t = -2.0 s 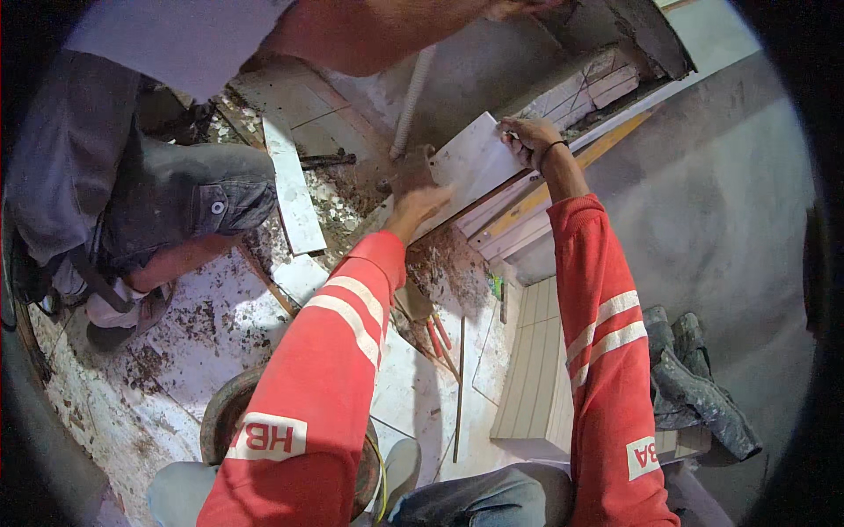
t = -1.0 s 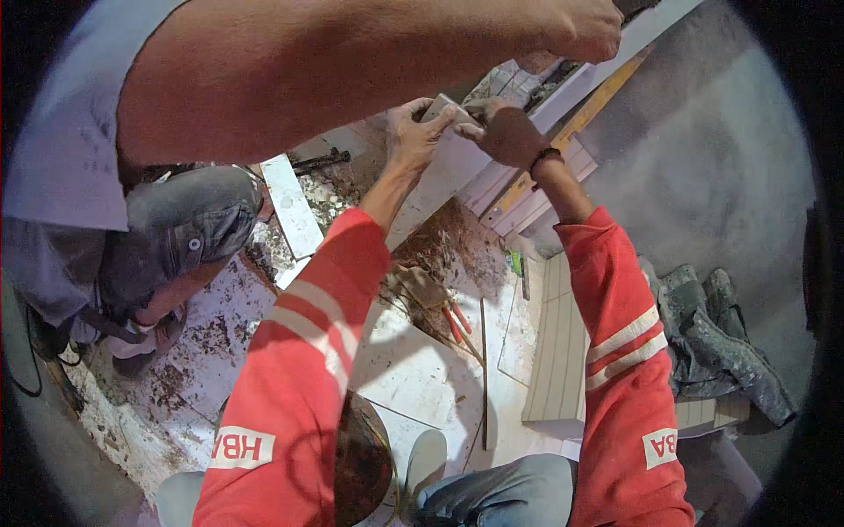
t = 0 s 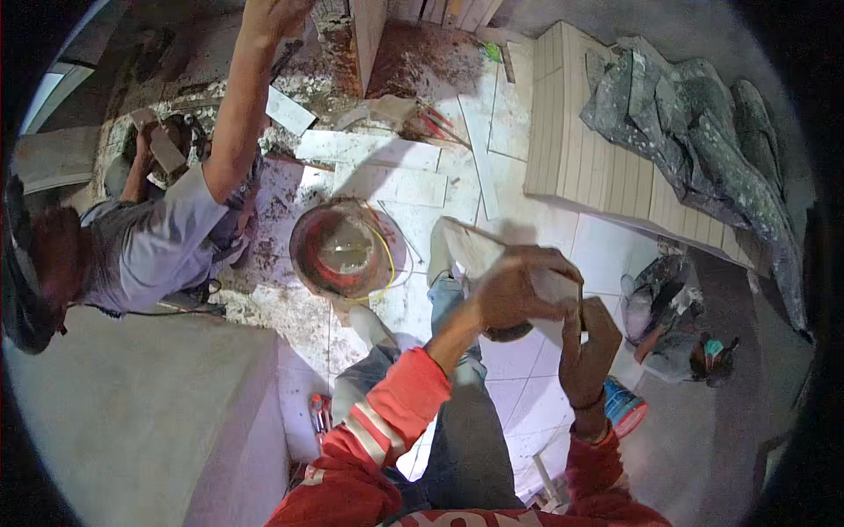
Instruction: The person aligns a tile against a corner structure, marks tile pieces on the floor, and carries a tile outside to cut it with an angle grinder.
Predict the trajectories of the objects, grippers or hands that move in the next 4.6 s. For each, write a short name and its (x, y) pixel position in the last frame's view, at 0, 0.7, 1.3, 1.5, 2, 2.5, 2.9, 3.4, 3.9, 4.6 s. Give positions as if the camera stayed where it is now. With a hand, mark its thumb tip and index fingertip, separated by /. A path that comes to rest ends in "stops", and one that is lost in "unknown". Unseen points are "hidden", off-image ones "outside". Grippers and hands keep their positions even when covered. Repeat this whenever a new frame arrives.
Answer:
white rectangular tile: (494, 261) (425, 377) (376, 382) (377, 377) (367, 351) stops
left hand: (561, 315)/(574, 283) (474, 409)/(442, 386) (420, 378)/(392, 372) (432, 372)/(398, 368) (418, 346)/(396, 343) stops
right hand: (568, 309)/(567, 309) (474, 413)/(476, 410) (421, 379)/(424, 381) (431, 374)/(430, 375) (422, 354)/(420, 345) (487, 320)/(479, 308) (479, 205)/(498, 191) (490, 191)/(507, 170) (432, 224)/(436, 205) (403, 255)/(414, 235)

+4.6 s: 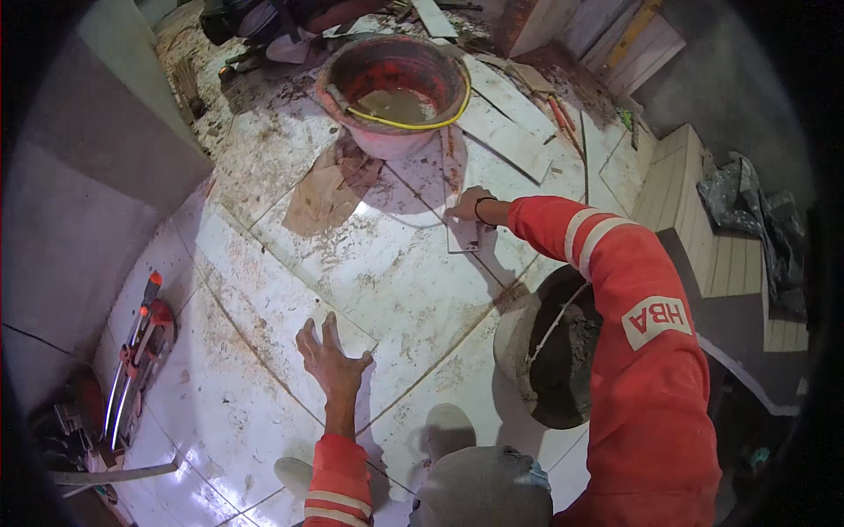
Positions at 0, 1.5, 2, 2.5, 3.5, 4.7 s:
white rectangular tile: (283, 290) (282, 273) (269, 272) (264, 278) (274, 285) (283, 289)
white rectangular tile with brown back: (504, 136) (553, 147) (624, 67) (417, 267) (412, 317) (405, 296)
right hand: (443, 215)/(469, 209) (560, 117)/(563, 111) (645, 52)/(643, 44) (481, 223)/(457, 205) (434, 312)/(384, 321) (409, 305)/(433, 291)

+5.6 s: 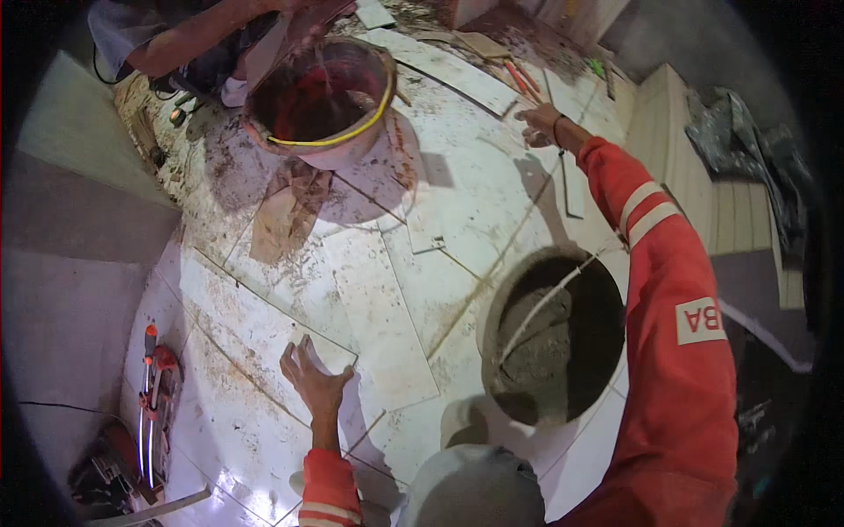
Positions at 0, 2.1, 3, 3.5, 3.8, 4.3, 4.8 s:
white rectangular tile: (264, 320) (280, 297) stops
white rectangular tile with mortar specks: (446, 69) hidden (281, 351) (298, 347) (295, 344) (272, 355) (291, 342)
left hand: (368, 364)/(328, 328) (211, 513)/(177, 386) (232, 357)/(243, 357) (246, 334)/(254, 341) (257, 330)/(255, 348) (240, 352)/(224, 341) (198, 314)/(183, 295)

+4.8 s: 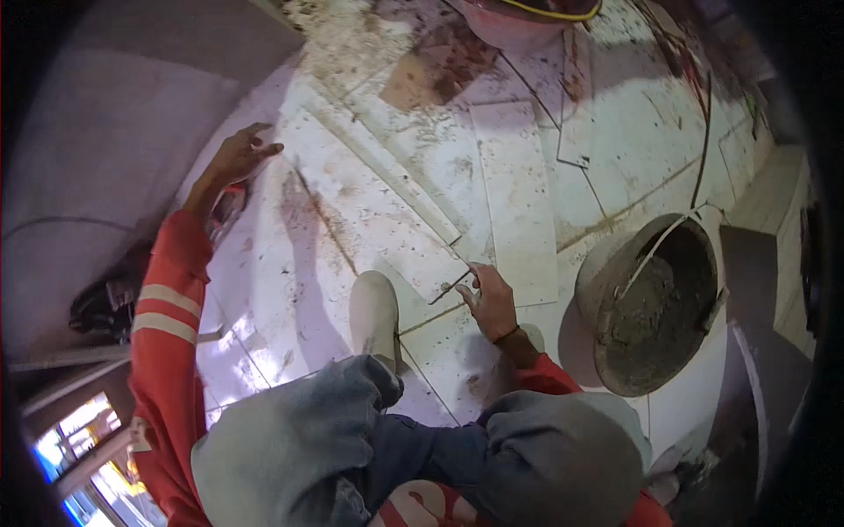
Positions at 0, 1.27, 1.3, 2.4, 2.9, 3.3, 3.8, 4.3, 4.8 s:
white rectangular tile with mortar specks: (373, 204) (365, 183) (365, 184) (366, 187) (360, 182) (366, 181) stops
left hand: (278, 147)/(264, 128) (301, 104)/(290, 96) (299, 104)/(290, 96) (304, 105)/(296, 99) (303, 103)/(289, 95) (304, 103)/(293, 94) (342, 143)/(309, 100) (352, 171)/(314, 116) (352, 170)/(316, 115)
right hand: (461, 289)/(472, 264) (444, 264)/(461, 252) (443, 263)/(460, 251) (445, 267)/(459, 251) (442, 262)/(457, 249) (447, 260)/(459, 249) (452, 256)/(461, 246) stops

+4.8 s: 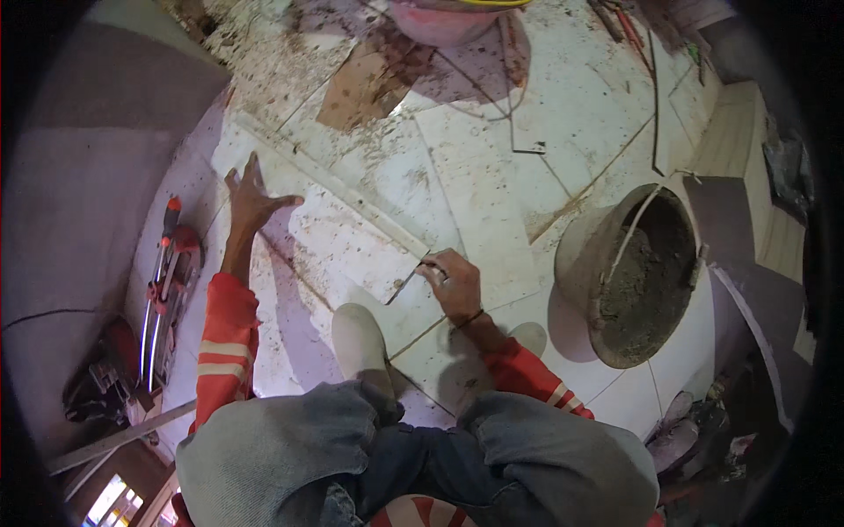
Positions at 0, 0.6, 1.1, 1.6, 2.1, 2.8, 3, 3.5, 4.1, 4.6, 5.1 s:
white rectangular tile with brown back: (477, 204) (481, 194) (225, 217) stops
white rectangular tile with mortar specks: (320, 213) (317, 213) (330, 213) (312, 203) (326, 200) (332, 213) (321, 211) (318, 210) (314, 211) (306, 205) (312, 209)
thin metal scribing tool: hidden hidden hidden hidden (376, 132) (437, 261) (425, 264) (427, 265) (328, 135) (246, 117) (279, 143)
left hand: (300, 204)/(251, 154) (300, 201)/(266, 146) (293, 204)/(242, 148) (275, 172)/(223, 157) (276, 163)/(234, 162) (266, 170)/(231, 168) (258, 171)/(224, 168) (266, 172)/(229, 168) (293, 190)/(242, 146) (303, 189)/(250, 146) (302, 188)/(250, 142)
right hand: (426, 267)/(432, 259) (451, 246)/(484, 205) (519, 90)/(524, 81) (475, 103)/(480, 95) (373, 159)/(377, 158) (442, 266)/(440, 262) (431, 269)/(429, 263) (435, 268)/(433, 261) (328, 142)/(334, 139) (250, 115)/(255, 113) (283, 144)/(287, 139)

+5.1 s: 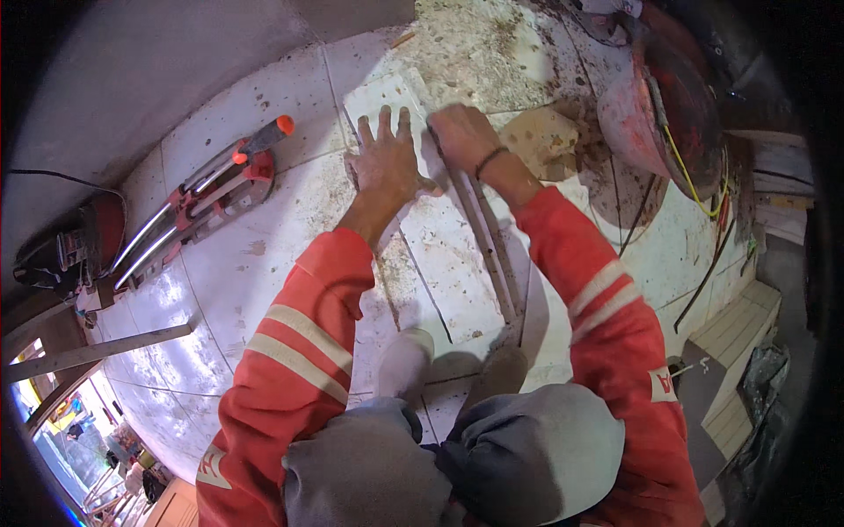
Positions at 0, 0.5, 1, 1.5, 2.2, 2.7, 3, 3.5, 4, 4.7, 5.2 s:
white rectangular tile: (468, 211) (468, 211) (468, 211) (468, 211) (468, 211) (468, 211) (468, 211) (468, 211) (468, 211) (468, 211) (435, 199)
white rectangular tile with mortar specks: (433, 221) (433, 217) (427, 215) (431, 219) (430, 219) (434, 220) (431, 221) (436, 215) (390, 244) (386, 264) (389, 260)
thin metal scribing tool: (430, 128) (424, 100) (418, 73) (462, 134) (522, 237) (407, 76) (477, 165) (568, 330) (562, 299) (571, 309) (571, 309)
left hand: (432, 192)/(403, 107) (431, 186)/(398, 101) (432, 194)/(396, 109) (434, 190)/(397, 110) (434, 190)/(400, 105) (437, 195)/(401, 109) (431, 194)/(400, 109) (426, 182)/(360, 138) (355, 226)/(351, 211) (354, 240)/(341, 251) (362, 240)/(335, 240)
right hand: (434, 133)/(438, 129) (517, 333)/(520, 327) (422, 78)/(425, 77) (431, 133)/(435, 128) (513, 239)/(514, 229) (411, 76)/(415, 74) (443, 169)/(445, 168) (566, 337)/(568, 336) (560, 303)/(565, 302) (541, 314)/(543, 308) (454, 315)/(491, 272)

